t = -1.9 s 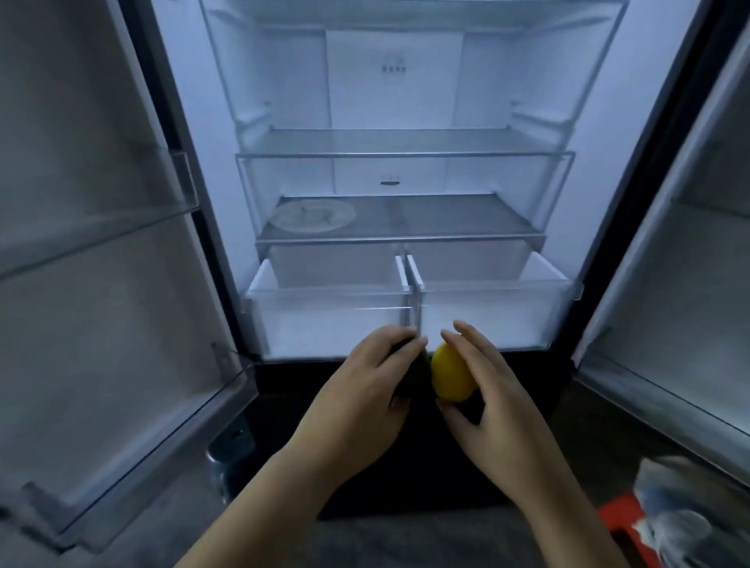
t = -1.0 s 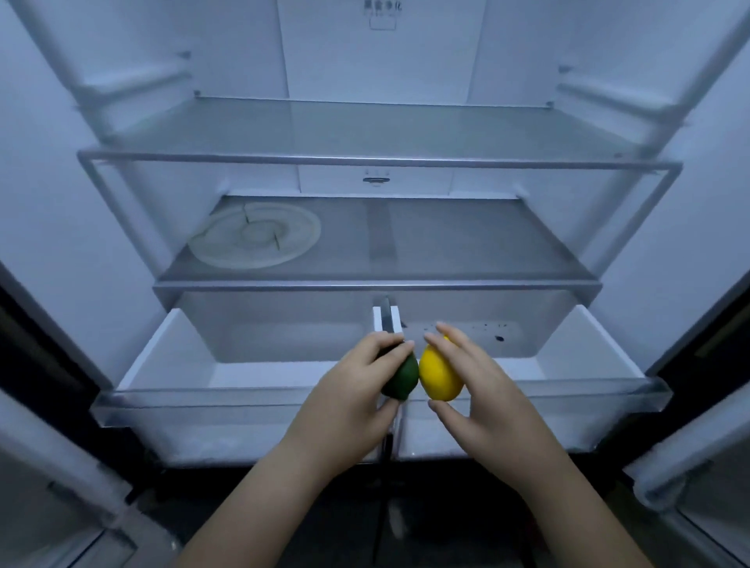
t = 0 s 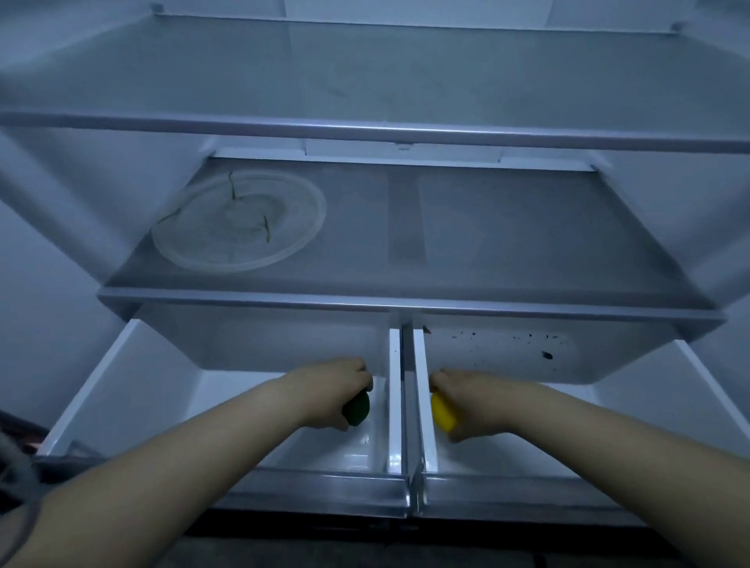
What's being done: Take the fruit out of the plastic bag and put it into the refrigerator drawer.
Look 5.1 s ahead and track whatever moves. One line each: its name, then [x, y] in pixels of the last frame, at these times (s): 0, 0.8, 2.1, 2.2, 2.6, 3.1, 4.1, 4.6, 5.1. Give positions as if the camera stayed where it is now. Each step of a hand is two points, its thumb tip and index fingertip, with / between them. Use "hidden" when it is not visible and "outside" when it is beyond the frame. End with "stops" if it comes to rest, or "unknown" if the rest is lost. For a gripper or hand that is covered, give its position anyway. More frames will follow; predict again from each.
left hand: [345, 418]/[366, 385] [350, 435]/[371, 386] unknown

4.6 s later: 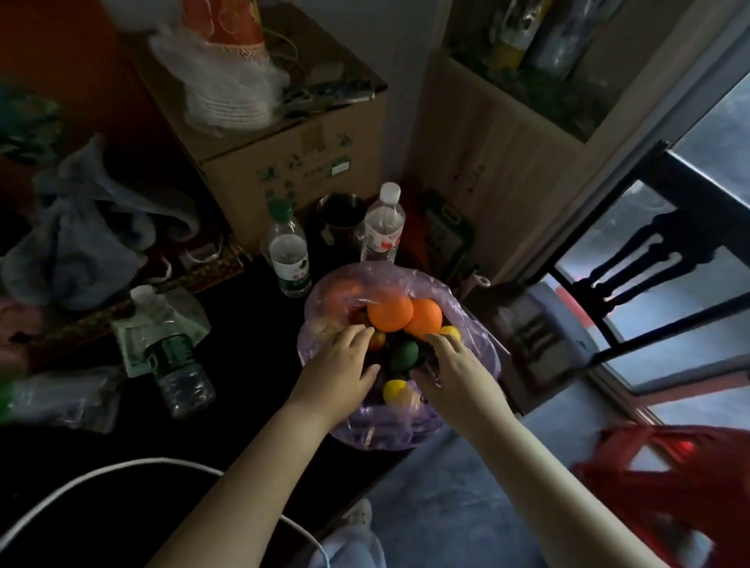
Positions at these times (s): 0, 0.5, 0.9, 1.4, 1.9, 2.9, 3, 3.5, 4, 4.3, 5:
green and red tomato: [375, 340] [375, 340] [370, 347] [361, 353] [419, 366] hidden hidden hidden hidden hidden hidden
dark green lime: [403, 356] [403, 356] [398, 365] [398, 360] [475, 387] hidden hidden hidden hidden hidden hidden
left hand: [380, 357]/[372, 318] [376, 348]/[362, 312] [373, 368]/[355, 327] [363, 378]/[344, 332] [429, 403]/[402, 337] unknown
right hand: [411, 367]/[423, 328] [394, 367]/[411, 328] [387, 374]/[403, 343] [392, 371]/[401, 344] [457, 410]/[488, 366] unknown

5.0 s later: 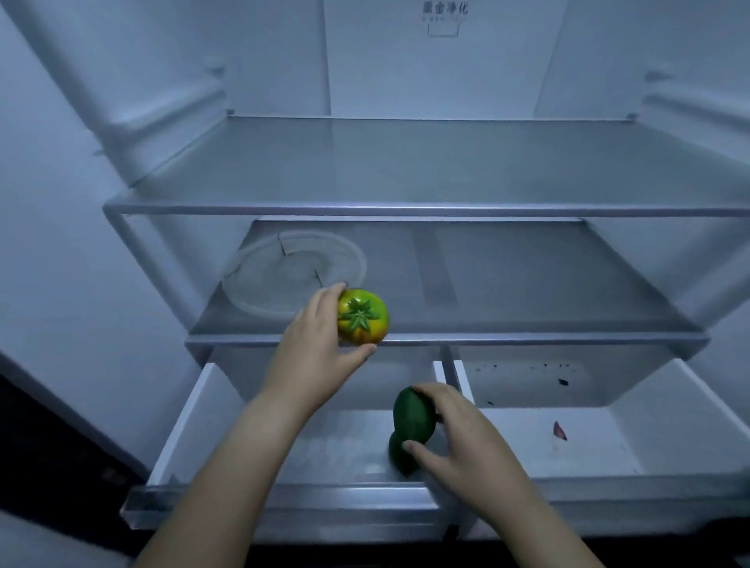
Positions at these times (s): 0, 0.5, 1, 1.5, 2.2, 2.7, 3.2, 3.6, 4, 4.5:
green and red tomato: [362, 317] [392, 302] [396, 296] [396, 295] [395, 288] stops
dark green lime: [414, 416] [370, 429] [360, 451] [363, 453] [360, 441] stops
left hand: [376, 344]/[347, 283] [394, 324]/[383, 267] [401, 313]/[379, 265] [402, 313]/[376, 263] [365, 358]/[330, 301] outside unknown
right hand: [403, 442]/[405, 390] [372, 437]/[358, 404] [370, 454]/[349, 425] [365, 456]/[347, 417] [403, 413]/[396, 356] outside unknown

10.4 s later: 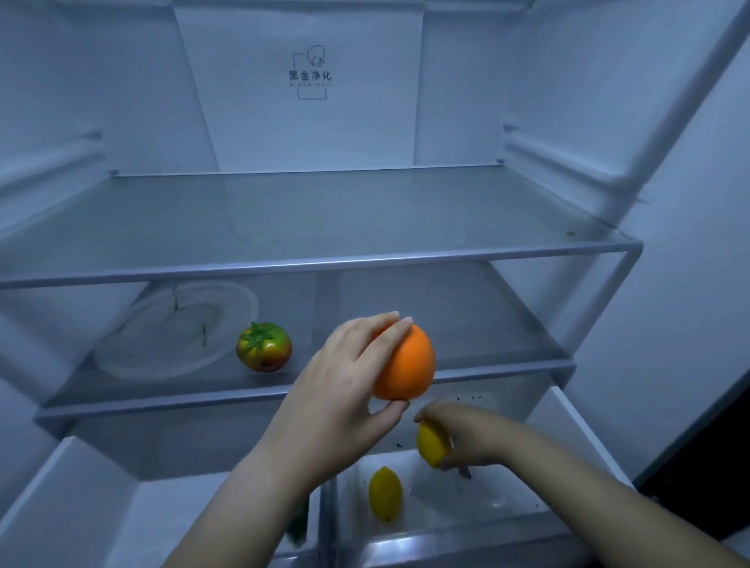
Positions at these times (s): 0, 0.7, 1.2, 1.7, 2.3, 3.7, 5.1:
orange: [401, 361] [390, 342] [442, 232] [446, 202] [449, 203] hidden hidden
yellow lemon: [432, 442] [427, 462] [433, 456] [440, 458] [440, 458] hidden hidden
left hand: [407, 402]/[408, 319] [398, 384]/[396, 298] [458, 267]/[442, 178] [462, 218]/[429, 155] [453, 232]/[406, 150] unknown
right hand: [441, 461]/[414, 413] [437, 481]/[409, 439] [438, 460]/[418, 421] [449, 443]/[441, 416] [439, 417]/[431, 381] unknown

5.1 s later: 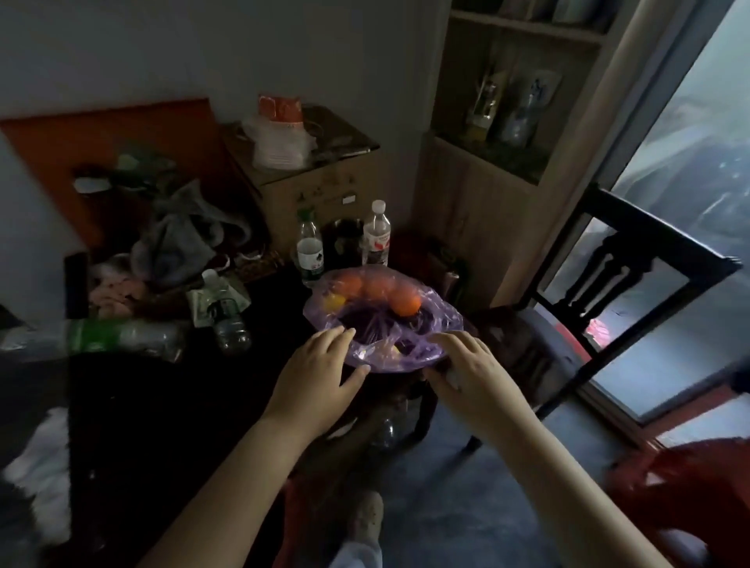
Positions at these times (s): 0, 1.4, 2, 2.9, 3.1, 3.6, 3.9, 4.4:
dark green lime: hidden [338, 330] [341, 330] [396, 291] [459, 315] hidden hidden hidden
yellow lemon: [388, 353] [377, 351] [379, 326] [443, 292] [529, 330] hidden hidden hidden
left hand: [367, 361]/[353, 319] [361, 349]/[354, 354] [343, 330]/[341, 315] [403, 306]/[399, 268] [462, 338]/[462, 294] unknown
right hand: [425, 369]/[428, 336] [372, 350]/[380, 336] [374, 331]/[381, 314] [431, 301]/[449, 280] [512, 339]/[541, 312] unknown

